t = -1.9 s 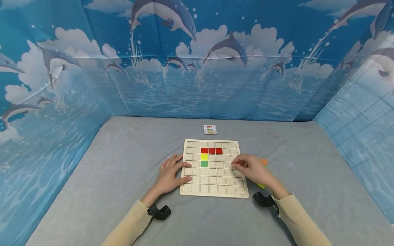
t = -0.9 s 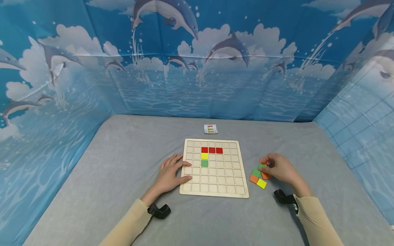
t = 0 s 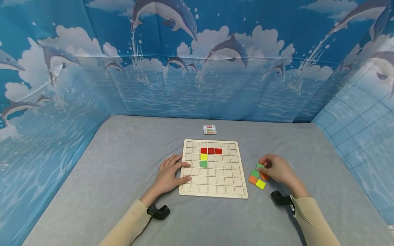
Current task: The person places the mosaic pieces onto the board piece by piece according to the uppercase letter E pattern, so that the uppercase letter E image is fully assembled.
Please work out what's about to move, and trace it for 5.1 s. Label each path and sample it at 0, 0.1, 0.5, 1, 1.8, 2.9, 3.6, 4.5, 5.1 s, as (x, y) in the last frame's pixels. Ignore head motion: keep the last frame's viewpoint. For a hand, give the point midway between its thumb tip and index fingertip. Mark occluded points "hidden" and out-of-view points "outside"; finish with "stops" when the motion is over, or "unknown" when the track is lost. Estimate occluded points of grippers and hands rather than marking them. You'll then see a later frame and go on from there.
green square tile: (260, 167) (260, 167) (260, 165) (245, 161) (215, 162) (211, 164) stops
right hand: (265, 167) (264, 167) (264, 164) (248, 162) (220, 163) (219, 167) (222, 168) (253, 170) (258, 175)

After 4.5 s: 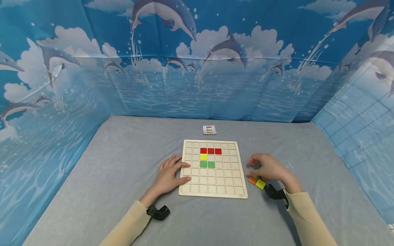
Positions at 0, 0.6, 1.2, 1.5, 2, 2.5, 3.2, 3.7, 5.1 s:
green square tile: (256, 173) (256, 173) (257, 172) (258, 172) (253, 170) (252, 169) (245, 161) (228, 163) (218, 165)
right hand: (253, 169) (258, 175) (261, 174) (263, 173) (260, 171) (258, 169) (251, 162) (234, 164) (226, 165)

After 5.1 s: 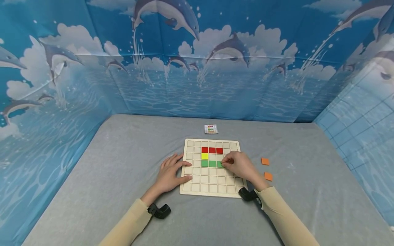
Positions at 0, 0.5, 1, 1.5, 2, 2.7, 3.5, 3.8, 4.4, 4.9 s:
yellow square tile: (262, 186) (262, 186) (262, 186) (262, 186) (260, 185) (262, 188) (240, 183) (228, 177) (209, 172) (206, 171)
right hand: (227, 165) (233, 168) (253, 169) (263, 183) (266, 188) (270, 190) (246, 185) (234, 178) (216, 172) (213, 171)

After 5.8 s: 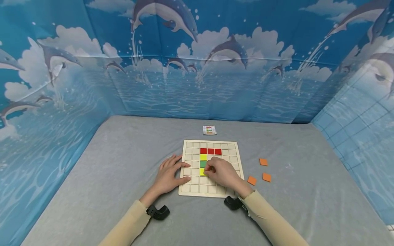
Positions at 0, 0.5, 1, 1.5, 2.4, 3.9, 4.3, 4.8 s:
orange square tile: (252, 180) (252, 180) (252, 180) (252, 180) (252, 176) (244, 169) (225, 175) (206, 179)
right hand: (212, 173) (213, 178) (232, 175) (252, 175) (255, 176) (246, 172) (229, 176) (212, 181)

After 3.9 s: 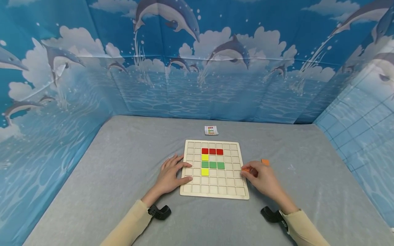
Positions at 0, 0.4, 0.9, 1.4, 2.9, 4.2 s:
orange square tile: (246, 169) (227, 176) (208, 180) (205, 180) stops
right hand: (248, 172) (231, 177) (214, 181) (212, 180) (242, 177) (272, 179)

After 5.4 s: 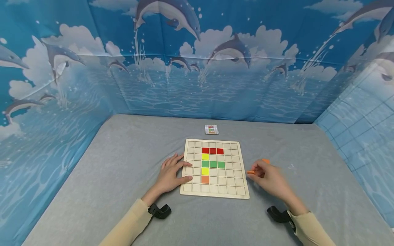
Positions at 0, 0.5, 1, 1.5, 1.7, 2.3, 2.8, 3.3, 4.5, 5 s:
orange square tile: (251, 172) (233, 175) (219, 174) (213, 179) stops
right hand: (256, 175) (239, 177) (225, 176) (219, 180) (220, 180) (220, 179) (221, 180) (241, 164) (271, 164) (271, 166)

